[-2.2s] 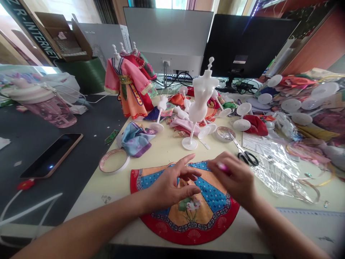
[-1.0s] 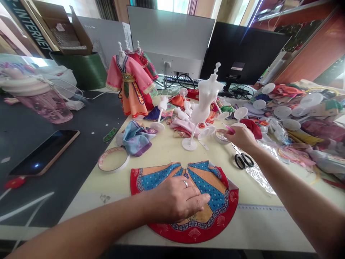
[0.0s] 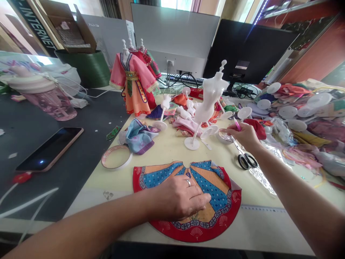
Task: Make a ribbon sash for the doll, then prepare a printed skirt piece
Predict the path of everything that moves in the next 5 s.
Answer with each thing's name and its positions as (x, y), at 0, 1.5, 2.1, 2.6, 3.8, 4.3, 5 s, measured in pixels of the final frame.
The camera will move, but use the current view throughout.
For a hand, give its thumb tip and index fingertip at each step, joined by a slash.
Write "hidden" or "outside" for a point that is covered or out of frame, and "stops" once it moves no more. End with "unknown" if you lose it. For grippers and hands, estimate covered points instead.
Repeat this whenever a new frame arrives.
pink pen-shaped craft tool: (237, 124) hidden (198, 170) (195, 161) (189, 159) (205, 155) (217, 168)
left hand: (203, 208)/(208, 199) (203, 207)/(206, 199) (165, 157)/(167, 158) (170, 164)/(169, 164) (166, 162)/(165, 167) stops

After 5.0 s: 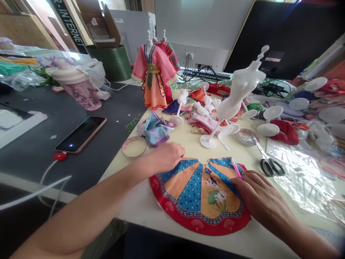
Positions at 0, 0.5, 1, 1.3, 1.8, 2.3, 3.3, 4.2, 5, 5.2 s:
pink pen-shaped craft tool: (237, 170) (257, 170) (254, 171) (250, 174) (247, 171) (247, 170) (209, 179) (196, 183) (199, 166) (198, 166)
printed skirt piece with red border: (202, 194) (208, 191) stops
left hand: (181, 156)/(179, 160) (190, 162)/(187, 162) (199, 178)/(197, 176) (198, 178)/(197, 175) (198, 179)/(196, 175) (198, 179)/(196, 176) (169, 152)/(171, 154) (165, 168)/(167, 171) (172, 174)/(177, 172) (175, 175)/(179, 174)
right hand: (239, 187)/(230, 180) (253, 176)/(242, 167) (246, 169)/(243, 168) (243, 171)/(242, 172) (241, 169)/(240, 169) (242, 169)/(240, 168) (203, 179)/(198, 179) (192, 183)/(187, 183) (198, 163)/(196, 168) (197, 163)/(196, 168)

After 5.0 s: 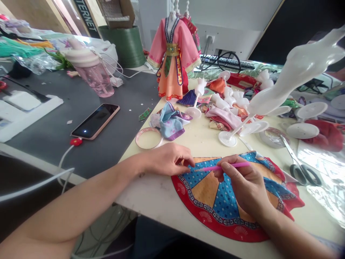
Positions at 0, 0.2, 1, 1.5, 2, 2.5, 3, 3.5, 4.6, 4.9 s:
pink pen-shaped craft tool: (222, 167) (221, 167) (221, 166) (221, 165) (220, 165) (229, 162) (228, 175) stops
left hand: (189, 171)/(195, 169) (192, 173)/(197, 172) (188, 166)/(194, 169) (195, 170)/(198, 170) (195, 170)/(200, 170) (198, 160)/(197, 164) (196, 156)/(197, 159) stops
right hand: (222, 163)/(219, 168) (220, 162)/(218, 168) (220, 162)/(218, 167) (220, 160)/(218, 167) (219, 160)/(218, 167) (225, 159)/(222, 165) (222, 174)/(219, 171) stops

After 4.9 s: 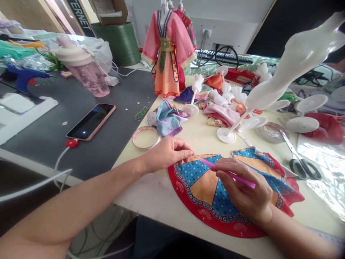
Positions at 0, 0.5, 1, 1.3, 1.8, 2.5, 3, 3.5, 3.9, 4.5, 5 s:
pink pen-shaped craft tool: (225, 172) (213, 186) (210, 188) (209, 192) (206, 191) (209, 188) (219, 178) (224, 177) (220, 187) (232, 184) (234, 191)
left hand: (195, 153)/(194, 157) (173, 170)/(174, 173) (169, 180)/(173, 186) (171, 181)/(174, 187) (171, 181)/(173, 186) (173, 176)/(175, 180) (183, 178)/(185, 168) (194, 178)/(193, 180) (192, 183)/(188, 189) (185, 169)/(190, 171) (200, 179)/(206, 184)
right hand: (219, 173)/(217, 169) (210, 187)/(204, 186) (206, 190)/(200, 190) (205, 192)/(197, 193) (204, 193)/(195, 192) (208, 189)/(198, 187) (215, 180)/(211, 178) (221, 178)/(216, 179) (222, 191)/(220, 193) (237, 188)/(229, 186) (238, 198)/(232, 194)

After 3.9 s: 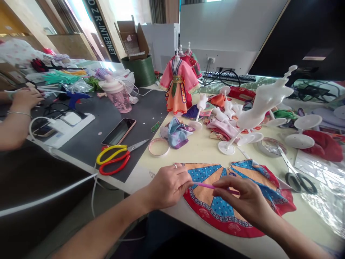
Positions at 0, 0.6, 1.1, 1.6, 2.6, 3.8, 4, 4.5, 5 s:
pink pen-shaped craft tool: (215, 188) (226, 187) (226, 192) (230, 196) (236, 197) (237, 201) (237, 201) (247, 193) (256, 196)
left hand: (193, 183)/(190, 188) (189, 172)/(192, 174) (200, 180)/(204, 185) (203, 181)/(206, 188) (211, 186)/(214, 188) (210, 181)/(215, 184) (209, 181)/(213, 184) (202, 169)/(205, 174) (200, 173)/(198, 180)
right hand: (215, 191)/(214, 192) (229, 190)/(224, 189) (229, 198)/(224, 194) (234, 196)/(228, 202) (238, 195)/(233, 203) (240, 199)/(234, 207) (242, 208)/(237, 200) (252, 200)/(248, 194) (262, 202)/(254, 190)

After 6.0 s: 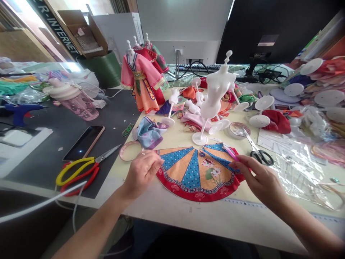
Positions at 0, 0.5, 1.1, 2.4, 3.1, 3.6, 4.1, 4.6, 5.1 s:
pink pen-shaped craft tool: (233, 155) (224, 148) (212, 148) (216, 149) stops
white tape roll: (131, 152) (131, 152) (131, 152) (131, 152) (131, 152) (131, 152) (131, 152) (132, 158) (120, 175)
left hand: (162, 161)/(162, 166) (167, 171)/(168, 177) (169, 173)/(169, 175) (196, 188)/(201, 182) (191, 191)/(198, 188) (191, 193)/(198, 190) (146, 160)/(147, 153) (137, 163)/(137, 165) (129, 176)/(130, 165)
right hand: (236, 165)/(232, 159) (223, 148)/(223, 146) (212, 148)/(215, 148) (242, 133)/(241, 137) (242, 127)/(242, 130) (242, 125)/(240, 128) (246, 140)/(241, 138) (232, 153)/(229, 151) (241, 146)/(238, 145)

